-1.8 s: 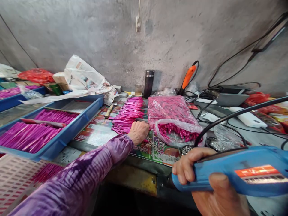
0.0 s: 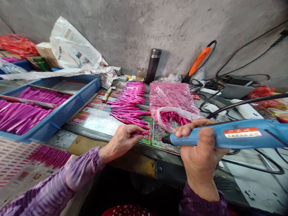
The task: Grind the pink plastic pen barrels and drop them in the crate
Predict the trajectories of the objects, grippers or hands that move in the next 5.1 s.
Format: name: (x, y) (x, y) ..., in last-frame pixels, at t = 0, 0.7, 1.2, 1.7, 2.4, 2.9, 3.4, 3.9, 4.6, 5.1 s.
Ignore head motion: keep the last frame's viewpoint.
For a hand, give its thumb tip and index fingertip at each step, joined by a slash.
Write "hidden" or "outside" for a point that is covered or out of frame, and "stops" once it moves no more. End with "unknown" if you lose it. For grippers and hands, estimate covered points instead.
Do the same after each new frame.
blue electric rotary tool: (230, 134) (238, 133) (247, 137) (249, 138) (257, 144) (260, 148) (261, 147) (261, 148) (260, 150) (265, 153)
pink plastic pen barrel: (138, 134) (153, 143) (150, 142) (151, 142) (152, 142) stops
left hand: (144, 136)/(146, 136) (151, 142)/(152, 145) (150, 141)/(152, 142) (153, 141)/(152, 143) (151, 142)/(152, 145) (152, 143)/(151, 145) (153, 142)/(151, 145) (153, 143)/(151, 145) (152, 143)/(153, 145) (153, 144)/(154, 145)
right hand: (203, 125)/(196, 124) (225, 124)/(202, 124) (243, 129)/(206, 126) (238, 130)/(204, 127) (254, 137)/(211, 131) (257, 142)/(212, 134) (255, 140)/(211, 134) (249, 138)/(211, 133) (243, 141)/(212, 135) (251, 144)/(213, 137)

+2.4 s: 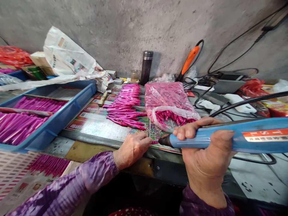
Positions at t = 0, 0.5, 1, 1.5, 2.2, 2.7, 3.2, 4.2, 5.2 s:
blue electric rotary tool: (238, 136) (240, 139) (241, 139) (241, 139) (241, 141) (245, 144) (247, 146) (244, 194) (176, 197)
pink plastic pen barrel: (151, 142) (151, 143) (151, 142) (151, 142) (152, 143) (152, 143) (151, 143) (132, 163) (132, 188)
left hand: (149, 142)/(150, 145) (149, 143)/(148, 146) (150, 143)/(148, 145) (150, 143)/(148, 145) (149, 143)/(150, 145) (150, 144)/(151, 145) (149, 145)/(149, 148) (138, 164)/(139, 167) (140, 177)/(137, 182)
right hand: (233, 129)/(200, 127) (236, 134)/(201, 130) (234, 132)/(200, 130) (229, 131)/(200, 129) (224, 134)/(201, 131) (230, 137)/(201, 132) (226, 136)/(201, 133) unknown

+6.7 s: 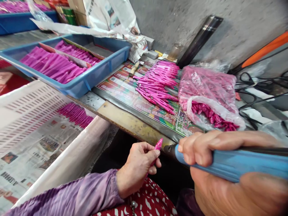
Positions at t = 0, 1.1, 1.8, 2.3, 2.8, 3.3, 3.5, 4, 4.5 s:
blue electric rotary tool: (245, 165) (232, 157) hidden hidden outside outside outside outside outside
pink plastic pen barrel: (154, 152) (154, 152) (154, 153) (122, 99) (115, 95) stops
pink plastic pen barrel: (164, 107) (164, 107) (164, 107) (164, 107) (164, 107) (164, 107) (164, 107) (168, 111) (170, 104)
left hand: (163, 150)/(157, 154) (161, 151)/(157, 155) (161, 151)/(154, 155) (123, 100)/(123, 102) (146, 95)/(145, 97) (166, 109)/(164, 110) (165, 110)/(164, 111) (166, 108)/(164, 110) (170, 106)/(171, 106)

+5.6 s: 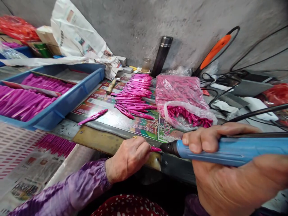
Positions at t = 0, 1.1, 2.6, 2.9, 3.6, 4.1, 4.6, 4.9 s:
blue electric rotary tool: (243, 151) (238, 137) (222, 119) (223, 121) (235, 136) (263, 148) (268, 150) (264, 150)
pink plastic pen barrel: (151, 149) (153, 149) (152, 149) (152, 149) (151, 148) (152, 143) stops
left hand: (151, 150)/(148, 155) (150, 151)/(154, 148) (150, 151)/(153, 148) (149, 151)/(153, 147) (147, 151)/(151, 150) (150, 145)/(150, 150) (152, 144)/(157, 140) (151, 145)/(156, 141)

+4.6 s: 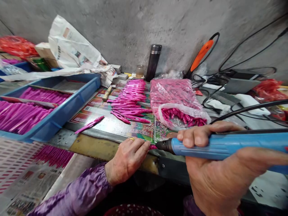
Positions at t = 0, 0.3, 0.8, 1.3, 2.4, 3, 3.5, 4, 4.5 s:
blue electric rotary tool: (241, 145) (238, 145) (238, 145) (247, 142) (268, 153) (272, 154) (276, 155) (265, 185) hidden
pink plastic pen barrel: (150, 146) (149, 146) (149, 146) (158, 148) (156, 143) (156, 143) (155, 141) (136, 152) (128, 176)
left hand: (147, 148)/(152, 144) (147, 148)/(151, 144) (147, 147)/(149, 147) (157, 149)/(154, 151) (153, 144)/(154, 144) (153, 144)/(155, 143) (153, 142)/(153, 143) (140, 152)/(141, 155) (136, 176)/(136, 177)

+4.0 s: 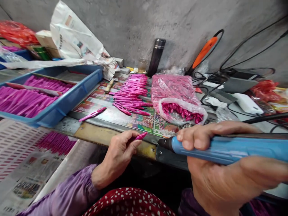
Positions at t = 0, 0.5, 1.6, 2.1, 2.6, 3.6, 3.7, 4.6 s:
blue electric rotary tool: (243, 151) (208, 159) (182, 162) (172, 159) (164, 150) (143, 143) (140, 143) (198, 151)
pink plastic pen barrel: (136, 140) (128, 159) (134, 165) (134, 162) (136, 161) (137, 160) (137, 160) (110, 127)
left hand: (140, 139)/(141, 142) (137, 158)/(136, 161) (145, 157)/(139, 162) (145, 157)/(139, 163) (145, 158)/(140, 162) (144, 158)/(141, 163) (144, 158)/(141, 163) (109, 129)/(112, 131)

